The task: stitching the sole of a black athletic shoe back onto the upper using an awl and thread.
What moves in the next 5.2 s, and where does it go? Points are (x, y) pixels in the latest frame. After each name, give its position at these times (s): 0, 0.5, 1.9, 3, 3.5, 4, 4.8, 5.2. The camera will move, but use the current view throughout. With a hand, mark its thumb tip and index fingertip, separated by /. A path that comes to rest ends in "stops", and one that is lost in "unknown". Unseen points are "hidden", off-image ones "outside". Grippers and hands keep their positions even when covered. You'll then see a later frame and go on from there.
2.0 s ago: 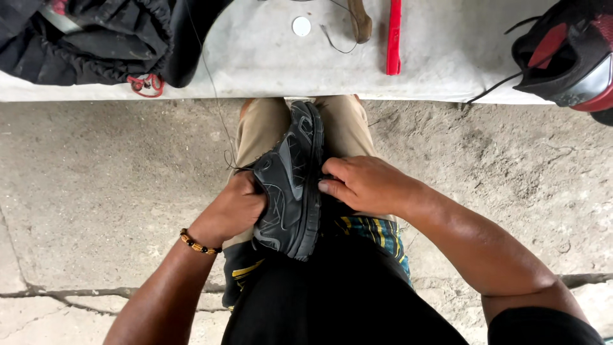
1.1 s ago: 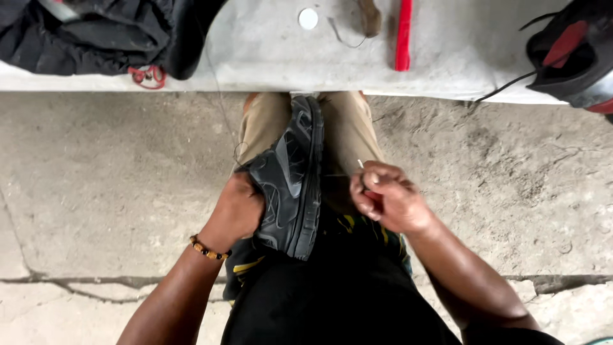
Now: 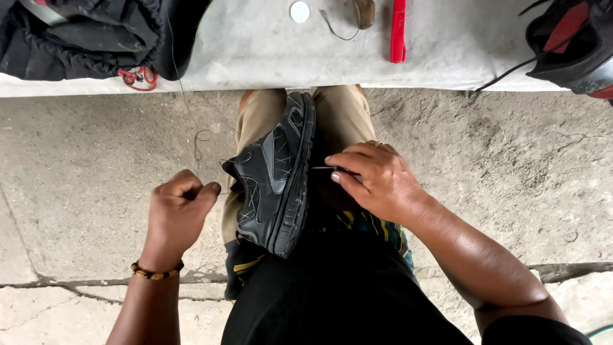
stitching awl with dark red handle: (343, 171) (348, 178) hidden (345, 185) (347, 185) (345, 184) (338, 182) (343, 183)
long black thread: (196, 139) (220, 136) (207, 87) (230, 119) stops
left hand: (213, 188)/(200, 210) (242, 188)/(245, 189) (242, 198)/(225, 224) (282, 201)/(288, 185) (281, 203)/(286, 187) (281, 204)/(286, 186) (279, 201)/(285, 181) (276, 202)/(282, 188)
right hand: (333, 173)/(329, 161) (344, 181)/(332, 174) (295, 191)/(327, 189) (339, 194)/(335, 176) (339, 192)/(336, 179) (337, 191)/(335, 179) (331, 185)/(329, 175) (336, 190)/(332, 177)

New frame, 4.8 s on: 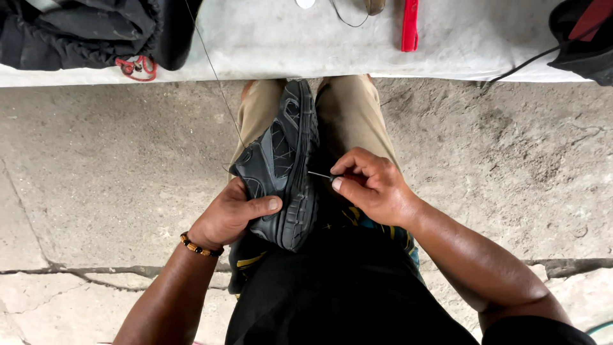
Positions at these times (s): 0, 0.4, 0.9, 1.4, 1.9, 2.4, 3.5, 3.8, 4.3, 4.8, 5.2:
stitching awl with dark red handle: (343, 179) (348, 181) (345, 178) (344, 178) (345, 178) (347, 180) (336, 169) (338, 173) (329, 176) (330, 178) (336, 177)
long black thread: (231, 117) (231, 117) (231, 117) (231, 117) (231, 117) (231, 117) (231, 117) (191, 133) (212, 82) (215, 81) (217, 80)
left hand: (282, 199)/(289, 177) (280, 200)/(285, 185) (280, 200)/(285, 184) (278, 198)/(284, 180) (277, 199)/(283, 183) (287, 203)/(293, 182) (263, 187)/(262, 179) (246, 201)/(238, 197) (248, 197)/(258, 204) (258, 194)/(275, 189) (236, 197)/(248, 192)
right hand: (336, 182)/(334, 171) (340, 187)/(337, 174) (337, 184)/(335, 172) (335, 182)/(333, 170) (338, 185)/(335, 171) (340, 185)/(336, 175) (327, 178)/(325, 164) (328, 178)/(327, 166) (324, 179)/(323, 174) (324, 186)/(324, 182) (326, 189)/(329, 182)

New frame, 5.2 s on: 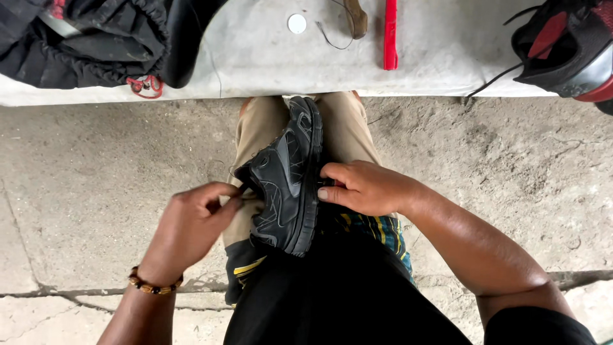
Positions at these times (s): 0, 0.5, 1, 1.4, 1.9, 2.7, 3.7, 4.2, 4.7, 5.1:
stitching awl with dark red handle: (329, 182) (331, 181) (322, 179) (320, 182) (337, 183) (365, 194) (339, 178) (347, 180) (339, 178) (353, 173)
long black thread: (219, 94) (212, 94) (218, 92) (225, 91) (227, 124) (231, 119) (214, 144) (225, 145) (224, 139) (209, 176)
left hand: (235, 202)/(246, 198) (247, 190)/(240, 170) (228, 208)/(239, 216) (252, 195)/(261, 197) (255, 196)/(259, 201) (252, 199)/(247, 209) (193, 204)/(189, 220) (267, 200)/(253, 217) (270, 200)/(255, 218) (238, 198)/(230, 214)
right hand: (320, 193)/(323, 188) (325, 191)/(325, 188) (316, 185)/(322, 187) (313, 188)/(326, 190) (318, 190)/(334, 182) (362, 180)/(355, 195) (333, 178)/(328, 169) (337, 181)/(322, 158) (317, 182)/(318, 157) (288, 204)/(318, 191)

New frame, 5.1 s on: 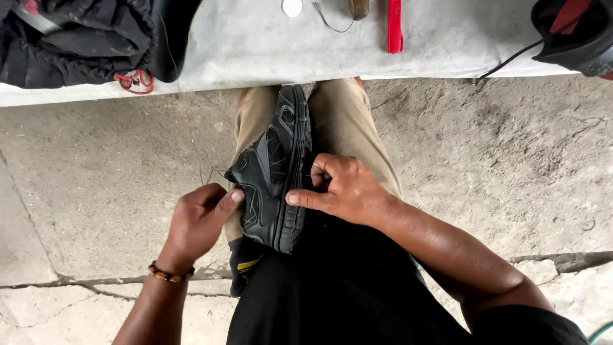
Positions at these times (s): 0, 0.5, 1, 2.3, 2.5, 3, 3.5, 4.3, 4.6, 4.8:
black and gray athletic shoe: (275, 172) (278, 172) (276, 170) (278, 170) (276, 170) (283, 172) (286, 174) (288, 172) (287, 171) (282, 175)
stitching awl with dark red handle: (355, 166) (373, 160) (341, 183) (318, 180) (325, 177) (335, 174) (328, 176) (345, 181) (340, 180) (356, 188)
long black thread: (206, 172) (211, 149) (217, 122) (217, 122) (217, 122) (187, 96) (222, 115) stops
left hand: (237, 194)/(230, 209) (266, 192)/(267, 191) (273, 204)/(278, 187) (286, 212)/(292, 182) (286, 196)/(285, 173) (222, 202)/(220, 209) (258, 189)/(264, 194) (259, 202)/(271, 196) (255, 205)/(258, 206) (257, 201)/(255, 208)
right hand: (287, 200)/(319, 185) (345, 162)/(352, 136) (330, 193)/(326, 171) (307, 188)/(308, 182) (315, 180)/(313, 172) (324, 181)/(321, 167) (321, 182)/(325, 181) (321, 193)/(352, 181) (321, 194)/(336, 180) (356, 186)/(349, 201)

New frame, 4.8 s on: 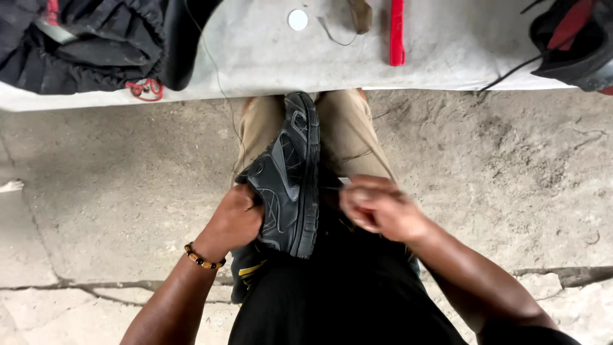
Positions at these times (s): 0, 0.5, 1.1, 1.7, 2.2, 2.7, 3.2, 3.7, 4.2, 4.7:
black and gray athletic shoe: (285, 179) (294, 175) (294, 175) (296, 156) (297, 166) (295, 166) (295, 165) (283, 177) (288, 175) (289, 176)
stitching awl with dark red handle: (358, 194) (337, 194) (351, 186) (365, 199) (349, 193) (358, 183) (373, 182) (392, 194) (357, 185) hidden
long black thread: (233, 121) (195, 139) (221, 125) (226, 125) (226, 125) (225, 124) (225, 123) (225, 129) stops
left hand: (260, 205)/(257, 212) (238, 198)/(220, 216) (280, 178)/(293, 163) (340, 197)/(336, 198) (321, 171)/(319, 173) (325, 183)/(320, 186) (319, 179)/(316, 183) (234, 188)/(245, 206) (271, 196)/(248, 224) (254, 200)/(250, 213)
right hand: (358, 191)/(351, 207) (336, 193)/(324, 186) (338, 189)/(334, 175) (371, 205)/(354, 194) (340, 195)/(331, 184) (347, 188)/(345, 172) (349, 189)/(348, 162) (386, 184)/(380, 197) (341, 191)/(332, 167) (310, 207)/(337, 198)

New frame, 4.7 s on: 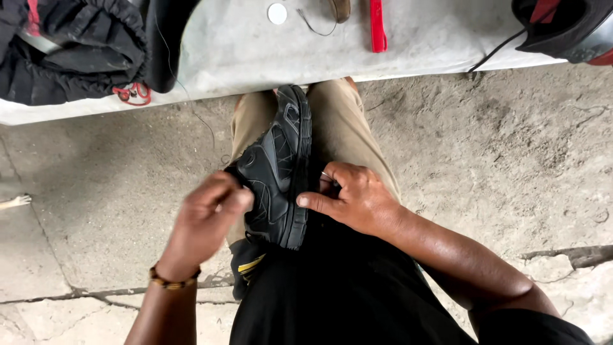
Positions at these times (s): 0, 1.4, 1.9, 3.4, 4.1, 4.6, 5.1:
black and gray athletic shoe: (278, 171) (275, 169) (275, 171) (286, 151) (283, 148) (275, 156) (274, 154)
stitching awl with dark red handle: hidden (344, 184) (355, 182) (361, 10) (381, 63) (402, 115) (363, 143)
red utility knife: (377, 24) (377, 24) (377, 24) (377, 24) outside (323, 153) (312, 176)
long black thread: (209, 129) (186, 69) (186, 69) (186, 69) (186, 69) hidden hidden
left hand: (242, 195)/(240, 209) (271, 232)/(263, 224) (336, 284)/(281, 236) (297, 163)/(302, 153) (288, 168)/(291, 144) (265, 184)/(244, 200) (302, 183)/(306, 143)
right hand: (299, 199)/(326, 189) (315, 205)/(316, 165) (333, 224)/(309, 162) (360, 19)/(351, 4) (381, 8)/outside (381, 126)/(346, 110) (345, 153)/(328, 128)

